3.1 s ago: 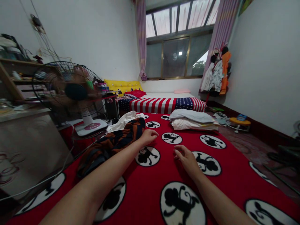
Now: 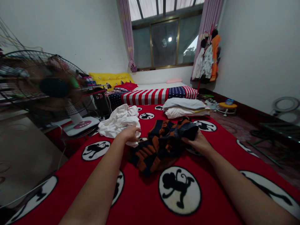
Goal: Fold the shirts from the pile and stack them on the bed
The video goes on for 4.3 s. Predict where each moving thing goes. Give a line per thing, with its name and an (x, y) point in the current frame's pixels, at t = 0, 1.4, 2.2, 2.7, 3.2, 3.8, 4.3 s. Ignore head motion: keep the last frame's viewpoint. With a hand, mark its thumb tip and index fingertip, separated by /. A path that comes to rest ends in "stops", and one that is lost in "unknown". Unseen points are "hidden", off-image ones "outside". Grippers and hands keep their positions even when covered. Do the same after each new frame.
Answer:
brown and navy striped shirt: (162, 145) (157, 141) (170, 154) (171, 158) (173, 152) (173, 153) (168, 150)
left hand: (138, 141)/(139, 132) (137, 113)/(139, 112) (142, 115)/(145, 117) (151, 138)/(156, 124) (142, 126)/(140, 121) (151, 130)/(153, 121) (137, 118)/(135, 115)
right hand: (182, 138)/(187, 126) (184, 131)/(185, 126) (189, 130)/(189, 126) (182, 135)/(182, 135) (204, 125)/(205, 121) (200, 123)/(198, 124) (182, 165)/(176, 165)

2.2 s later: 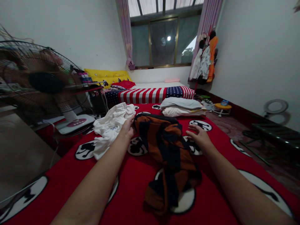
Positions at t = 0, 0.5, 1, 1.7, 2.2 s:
left hand: (139, 114)/(142, 115) (148, 137)/(152, 122) (139, 124)/(137, 119) (147, 128)/(149, 119) (133, 116)/(132, 114)
right hand: (185, 129)/(186, 125) (179, 134)/(178, 134) (200, 125)/(202, 120) (197, 122)/(195, 123) (177, 164)/(172, 164)

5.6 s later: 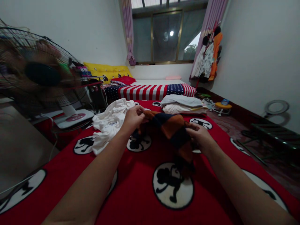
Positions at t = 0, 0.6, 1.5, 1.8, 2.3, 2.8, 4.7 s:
brown and navy striped shirt: (171, 131) (179, 139) (161, 157) (161, 157) (163, 163) (165, 142) (174, 159)
left hand: (146, 115)/(146, 112) (124, 98)/(121, 96) (143, 112)/(142, 112) (144, 117)/(145, 118) (140, 132)/(140, 124) unknown
right hand: (182, 130)/(182, 126) (231, 129)/(211, 122) (176, 149)/(174, 142) (178, 169)/(175, 170) (183, 145)/(182, 139) (193, 120)/(204, 107) (226, 163)/(212, 159)

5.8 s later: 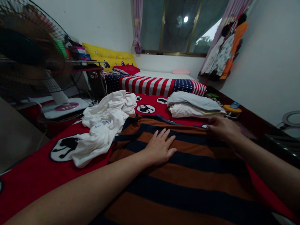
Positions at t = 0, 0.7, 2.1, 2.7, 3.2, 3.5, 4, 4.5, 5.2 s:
brown and navy striped shirt: (183, 172) (171, 162) (181, 175) (178, 175) (168, 176) (179, 178) (180, 177) (179, 172) (171, 168)
left hand: (177, 151)/(175, 138) (158, 111)/(159, 111) unknown

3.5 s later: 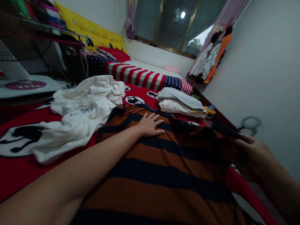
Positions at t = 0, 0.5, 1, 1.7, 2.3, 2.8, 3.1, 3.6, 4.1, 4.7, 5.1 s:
brown and navy striped shirt: (162, 169) (163, 168) (163, 164) (155, 160) (147, 162) (147, 162) (148, 161) (147, 159) (147, 157) (151, 157) (152, 155)
crumpled white shirt: (82, 114) (82, 114) (82, 114) (82, 114) (86, 103) (54, 107) (43, 110) stops
right hand: (225, 139)/(221, 139) (196, 129)/(197, 124) unknown

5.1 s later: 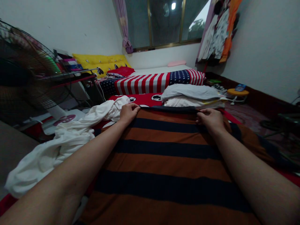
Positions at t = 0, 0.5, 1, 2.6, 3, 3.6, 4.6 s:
brown and navy striped shirt: (166, 162) (169, 165) (174, 165) (193, 175) (187, 177) (175, 166) (202, 172)
left hand: (140, 107)/(140, 108) (147, 113)/(149, 112) (160, 126)/(159, 117) (115, 187)/(122, 189) (95, 213)/(105, 217) (110, 137)/(102, 134) (136, 168)/(136, 157)
right hand: (197, 114)/(196, 112) (187, 117)/(188, 112) (186, 122)/(190, 114) outside outside (179, 218)/(173, 212) (182, 210)/(177, 204)

